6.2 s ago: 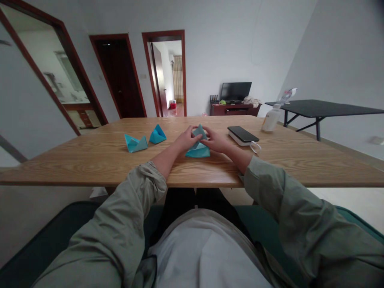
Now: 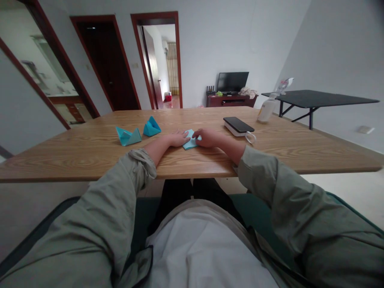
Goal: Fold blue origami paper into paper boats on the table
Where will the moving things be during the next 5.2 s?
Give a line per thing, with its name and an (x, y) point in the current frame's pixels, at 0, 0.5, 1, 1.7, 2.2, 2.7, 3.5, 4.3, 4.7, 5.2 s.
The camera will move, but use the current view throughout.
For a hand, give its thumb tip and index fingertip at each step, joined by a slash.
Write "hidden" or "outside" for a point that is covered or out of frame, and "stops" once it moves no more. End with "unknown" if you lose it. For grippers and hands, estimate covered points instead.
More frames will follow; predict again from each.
light blue origami paper: (191, 140) (191, 138) (193, 135) (197, 130) (195, 117) (190, 125) (192, 139) (188, 142) (190, 141) (191, 143)
left hand: (191, 139)/(189, 132) (187, 140)/(186, 126) (186, 132)/(188, 130) (189, 128)/(187, 126) (182, 117)/(179, 115) (180, 121)/(175, 115) (184, 136)/(184, 137) (191, 143)/(191, 138) (195, 142)/(195, 136) (186, 151)/(193, 141)
right hand: (197, 142)/(192, 140) (202, 140)/(198, 134) (201, 134)/(200, 125) (201, 122)/(199, 122) (206, 115)/(209, 117) (205, 124)/(207, 124) (201, 137)/(204, 132) (192, 143)/(190, 140) (191, 144)/(188, 137) (198, 153)/(192, 140)

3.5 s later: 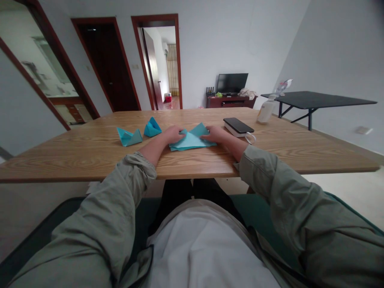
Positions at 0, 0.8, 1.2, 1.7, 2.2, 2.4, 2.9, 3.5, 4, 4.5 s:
left hand: (185, 136)/(185, 137) (191, 143)/(192, 138) (195, 142)/(195, 136) (186, 151)/(193, 141) (188, 147)/(191, 140) (184, 146)/(189, 141) (181, 139)/(183, 136) (180, 141)/(177, 138) (176, 141)/(176, 138) (181, 140)/(178, 136)
right hand: (201, 137)/(204, 132) (193, 143)/(190, 140) (192, 144)/(189, 137) (198, 152)/(193, 140) (197, 144)/(195, 142) (198, 142)/(197, 143) (203, 138)/(200, 135) (205, 139)/(204, 137) (206, 139)/(205, 137) (203, 140)/(205, 135)

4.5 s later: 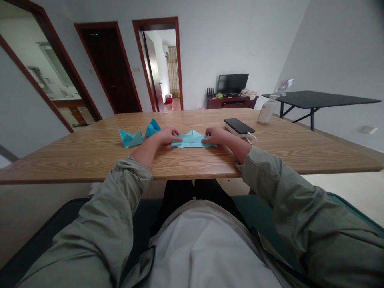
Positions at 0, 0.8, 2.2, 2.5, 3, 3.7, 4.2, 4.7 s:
light blue origami paper: (193, 140) (192, 140) (192, 139) (192, 139) (192, 137) (193, 127) (194, 124) (196, 117)
left hand: (182, 141)/(179, 137) (177, 140)/(180, 137) (181, 144)/(179, 141) (181, 144)/(179, 138) (183, 144)/(180, 139) (180, 123)/(180, 124) (179, 128)/(178, 124) (195, 114)/(196, 116)
right hand: (204, 141)/(206, 137) (209, 139)/(205, 135) (203, 142)/(204, 135) (203, 141)/(205, 134) (203, 142)/(207, 139) (204, 129)/(205, 128) (210, 117)/(210, 117) (202, 116)/(201, 114)

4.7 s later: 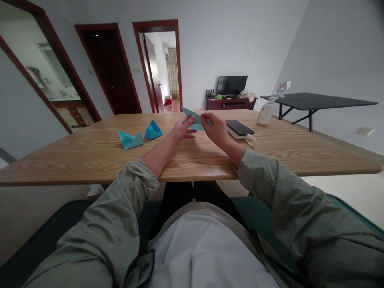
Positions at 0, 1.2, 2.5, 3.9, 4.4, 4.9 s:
light blue origami paper: (196, 120) (195, 131) (194, 139) stops
left hand: (194, 117)/(196, 118) (182, 130)/(182, 122) (183, 142)/(181, 144) (176, 142)/(180, 138) (177, 141)/(180, 137) (178, 139)/(179, 135)
right hand: (202, 118)/(201, 116) (205, 129)/(206, 129) (205, 141)/(205, 142) (212, 139)/(208, 137) stops

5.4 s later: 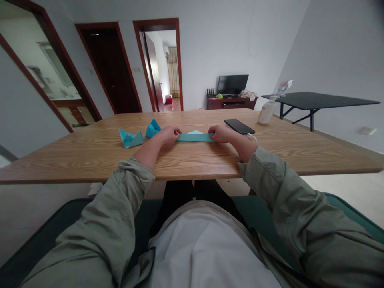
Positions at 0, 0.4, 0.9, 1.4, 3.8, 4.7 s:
light blue origami paper: (195, 137) (195, 137) (195, 137) (196, 137) (193, 138) (196, 115)
left hand: (178, 137)/(181, 135) (177, 139)/(181, 137) (178, 139)/(181, 137) (178, 139)/(182, 135) (184, 144)/(187, 134) (198, 120)/(197, 118)

